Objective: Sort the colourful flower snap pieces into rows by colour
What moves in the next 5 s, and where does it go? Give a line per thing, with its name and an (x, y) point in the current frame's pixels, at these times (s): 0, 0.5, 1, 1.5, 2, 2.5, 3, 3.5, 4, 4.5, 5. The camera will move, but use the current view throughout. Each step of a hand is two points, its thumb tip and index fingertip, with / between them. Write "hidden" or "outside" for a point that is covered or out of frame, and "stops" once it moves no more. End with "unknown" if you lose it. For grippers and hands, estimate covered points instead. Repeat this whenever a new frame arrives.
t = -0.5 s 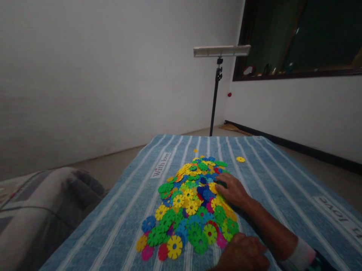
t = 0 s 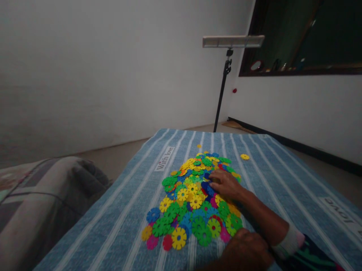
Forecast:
left hand: (272, 269)/(260, 260) outside/(268, 261) (270, 270)/(268, 258) (269, 266)/(267, 255) (271, 266)/(266, 251) stops
right hand: (211, 183)/(208, 182) (238, 192)/(233, 191) (244, 201)/(244, 205) (244, 207)/(245, 210) (240, 202)/(242, 208) (240, 198)/(243, 203) (237, 204)/(243, 206) (234, 210)/(232, 195) (234, 208)/(232, 194) (235, 205)/(234, 197) (232, 204)/(232, 195)

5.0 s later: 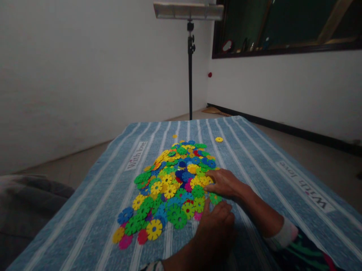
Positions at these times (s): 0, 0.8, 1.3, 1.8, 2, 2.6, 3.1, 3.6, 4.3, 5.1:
yellow flower snap piece: (206, 181) (206, 181) (206, 180) (213, 176) (214, 178) (207, 178) (226, 164) (228, 167) (225, 169) (224, 154)
left hand: (236, 230)/(234, 220) (237, 230)/(235, 219) (237, 231)/(235, 219) (237, 230)/(235, 221) (237, 231)/(235, 221) (236, 230)/(234, 220) (235, 231)/(234, 220) (234, 229)/(234, 220) (234, 230)/(232, 219) (232, 220)/(230, 219)
right hand: (205, 189)/(206, 180) (203, 185)/(208, 182) (206, 185)/(207, 182) (217, 183)/(213, 181) (219, 181)/(210, 181) (212, 181)/(203, 183) (227, 163)/(219, 157) (234, 166)/(227, 158) (230, 171)/(224, 173) (225, 156)/(221, 148)

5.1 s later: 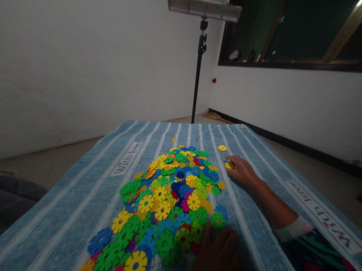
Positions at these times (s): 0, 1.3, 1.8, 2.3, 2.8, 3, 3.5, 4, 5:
yellow flower snap piece: (228, 166) (225, 150) (224, 147) (223, 149) stops
left hand: (239, 255)/(236, 253) (236, 248)/(235, 246) (235, 245)/(234, 245) (236, 247)/(234, 246) (236, 247)/(234, 244) (235, 248)/(234, 246) (235, 249)/(233, 246) (235, 250)/(234, 248) (237, 248)/(236, 245)
right hand: (229, 168)/(225, 158) (222, 151)/(226, 142) (220, 149)/(225, 139) (219, 151)/(225, 141) (221, 153)/(227, 142) stops

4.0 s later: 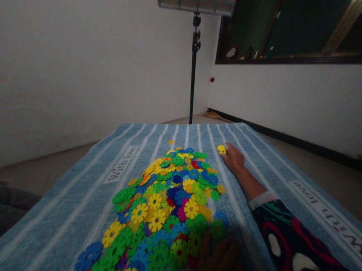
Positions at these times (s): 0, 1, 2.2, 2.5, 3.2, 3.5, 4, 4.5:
left hand: (238, 261)/(237, 258) (240, 260)/(239, 255) outside/(240, 268) outside/(243, 267) outside outside outside/(247, 263) outside/(255, 254)
right hand: (221, 154)/(226, 144) (223, 154)/(226, 143) (198, 190)/(192, 181) (191, 194)/(185, 188) (193, 195)/(182, 186) (195, 215)/(194, 218) (195, 219)/(190, 219) (191, 218)/(187, 211)

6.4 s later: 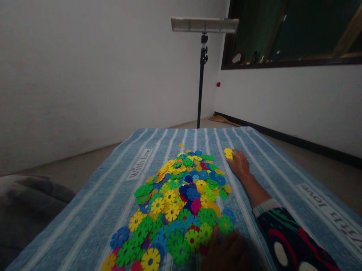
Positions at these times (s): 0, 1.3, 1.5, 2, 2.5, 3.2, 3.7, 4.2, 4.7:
yellow flower snap piece: (172, 212) (172, 212) (173, 220) (204, 200) (226, 198) (225, 194) (224, 193) (222, 194) (218, 198)
left hand: (247, 260)/(244, 255) (229, 203)/(215, 187) (239, 197)/(223, 179) outside/(253, 256) (249, 269)/(245, 256) (215, 216)/(216, 220) (208, 202)/(202, 199) (206, 200)/(202, 205) (213, 195)/(209, 202)
right hand: (229, 158)/(232, 151) (167, 236)/(176, 218) (171, 236)/(175, 220) (203, 208)/(201, 196) (225, 204)/(224, 193) (225, 199)/(223, 188) (223, 198)/(222, 189) (222, 200)/(220, 188) (216, 205)/(216, 191)

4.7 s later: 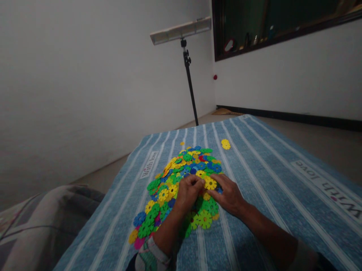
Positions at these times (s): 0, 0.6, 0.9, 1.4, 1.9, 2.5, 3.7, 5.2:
yellow flower snap piece: (210, 184) (212, 184) (214, 182) (214, 182) (213, 182) (214, 181) (217, 176) (227, 148)
left hand: (204, 181)/(202, 187) (203, 180)/(203, 185) (194, 172)/(196, 172) (200, 174)/(200, 177) (201, 176)/(200, 177) (206, 178)/(202, 181) (210, 180)/(211, 177) (244, 218)/(241, 217)
right hand: (210, 189)/(209, 178) (212, 188)/(209, 180) (214, 187)/(212, 177) (214, 187)/(211, 178) (214, 186)/(211, 178) (214, 185)/(212, 175) (220, 176)/(219, 178) (224, 150)/(228, 143)

